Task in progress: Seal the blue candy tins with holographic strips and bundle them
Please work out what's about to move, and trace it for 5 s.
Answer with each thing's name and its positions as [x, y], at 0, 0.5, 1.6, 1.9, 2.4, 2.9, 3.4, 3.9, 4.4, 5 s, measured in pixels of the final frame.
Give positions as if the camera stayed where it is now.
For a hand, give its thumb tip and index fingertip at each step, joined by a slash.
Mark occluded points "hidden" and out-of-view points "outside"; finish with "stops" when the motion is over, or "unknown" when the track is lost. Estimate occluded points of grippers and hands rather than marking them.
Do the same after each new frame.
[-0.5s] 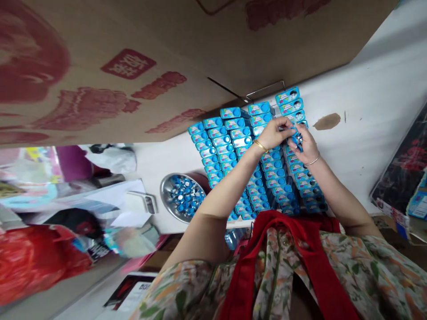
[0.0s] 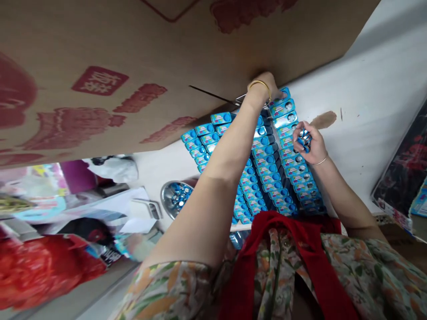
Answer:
handful of blue metal caps: [304, 140] [302, 141] [307, 143] [308, 143] [305, 154] [312, 156] [309, 167] [314, 165] [309, 176] [312, 174]
left hand: [284, 98]/[276, 99] [299, 135]/[300, 134] [294, 123]/[292, 126] [289, 117]/[283, 116] [302, 141]/[300, 140] [295, 124]/[285, 124] [302, 153]/[301, 156] [296, 134]/[287, 132] [296, 151]/[296, 153] [299, 148]/[295, 147]
right hand: [305, 115]/[298, 128] [306, 115]/[294, 119] unknown

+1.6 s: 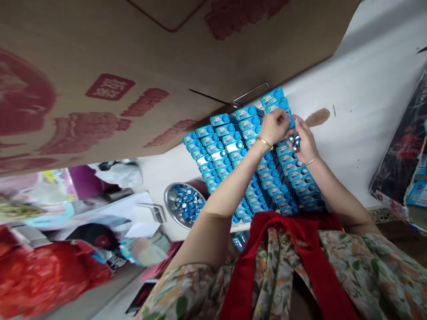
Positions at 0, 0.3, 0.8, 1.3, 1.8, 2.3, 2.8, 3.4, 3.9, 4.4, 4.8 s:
handful of blue metal caps: [302, 138] [303, 138] [300, 148] [307, 151] [304, 162] [309, 159] [305, 169] [308, 168] [311, 169] [309, 173] hidden
left hand: [289, 120]/[287, 123] [284, 115]/[278, 113] [297, 137]/[295, 136] [290, 121]/[281, 122] [297, 148]/[297, 152] [292, 131]/[282, 129] [292, 146]/[292, 148] [295, 144]/[291, 143] [291, 152]/[294, 152] [296, 152]/[291, 149] [299, 164]/[299, 166]

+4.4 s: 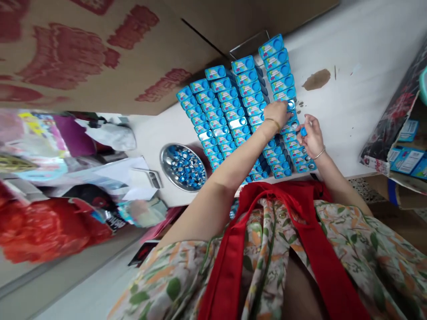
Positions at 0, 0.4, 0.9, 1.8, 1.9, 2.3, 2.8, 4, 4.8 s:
handful of blue metal caps: hidden hidden hidden hidden hidden [191, 157] [211, 183] [318, 165] [316, 167]
left hand: [292, 115]/[287, 113] [294, 127]/[294, 129] [296, 120]/[289, 117] [215, 193]/[218, 194] [216, 192]/[218, 193] [206, 183]/[208, 185] [208, 187]/[208, 179] [294, 126]/[289, 124] [298, 136]/[296, 133]
right hand: [307, 113]/[305, 117] [307, 120]/[305, 124] [316, 121]/[311, 117] [193, 157]/[195, 153] [196, 153]/[196, 153] [173, 154]/[185, 153] [193, 172]/[206, 182] [308, 159]/[308, 157] [313, 159]/[308, 157]

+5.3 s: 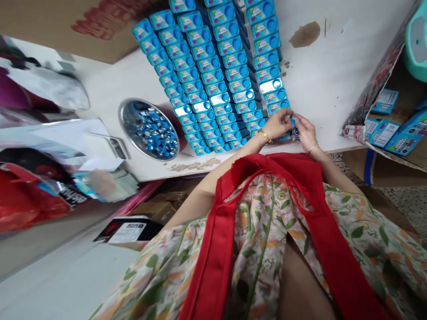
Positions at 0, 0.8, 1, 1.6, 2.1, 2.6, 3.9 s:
handful of blue metal caps: [295, 131] [303, 135] [302, 135] [304, 144] [302, 142] [303, 149] hidden
left hand: [291, 126]/[294, 117] [286, 115]/[281, 112] [288, 113]/[284, 111] [287, 123]/[287, 123] [297, 128]/[295, 127] [298, 136]/[295, 137] [297, 126]/[294, 97]
right hand: [293, 116]/[291, 113] [303, 121]/[299, 127] [305, 114]/[299, 129] [300, 132]/[299, 135] [298, 128]/[297, 125] [300, 135]/[299, 132] [303, 133]/[302, 131]

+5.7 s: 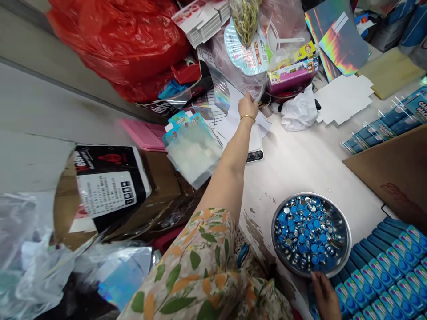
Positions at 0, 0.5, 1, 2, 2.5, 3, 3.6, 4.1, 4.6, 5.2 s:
plain white sheet: [242, 117] [242, 93] [288, 130] [365, 192] [324, 190] [342, 201] [309, 200] stops
holographic sticker strip sheet: hidden hidden hidden [282, 206] [226, 194] [253, 202] outside outside outside outside
left hand: [252, 103]/[254, 101] [232, 69]/[234, 66] unknown
right hand: [311, 280]/[308, 277] [310, 277]/[314, 296] [326, 243]/[310, 241] [387, 233]/[393, 220] [347, 219]/[353, 213] [335, 268]/[311, 212] outside unknown

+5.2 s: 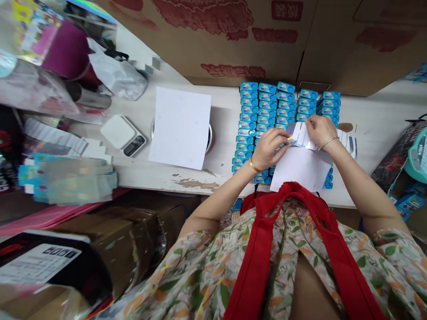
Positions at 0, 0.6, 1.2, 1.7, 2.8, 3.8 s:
holographic sticker strip sheet: [307, 158] [302, 158] [301, 159] [301, 155] [308, 134] [308, 134]
holographic sealing strip: hidden hidden hidden hidden [331, 105] [325, 111]
left hand: [290, 143]/[288, 144] [290, 127]/[293, 111] [284, 132]/[282, 113] [287, 129]/[268, 106] [327, 101]/[322, 82] [319, 103]/[312, 91]
right hand: [305, 121]/[304, 128] [298, 121]/[301, 127] [298, 120]/[299, 126] [301, 126]/[291, 134] [336, 105]/[337, 108] [330, 112]/[333, 108]

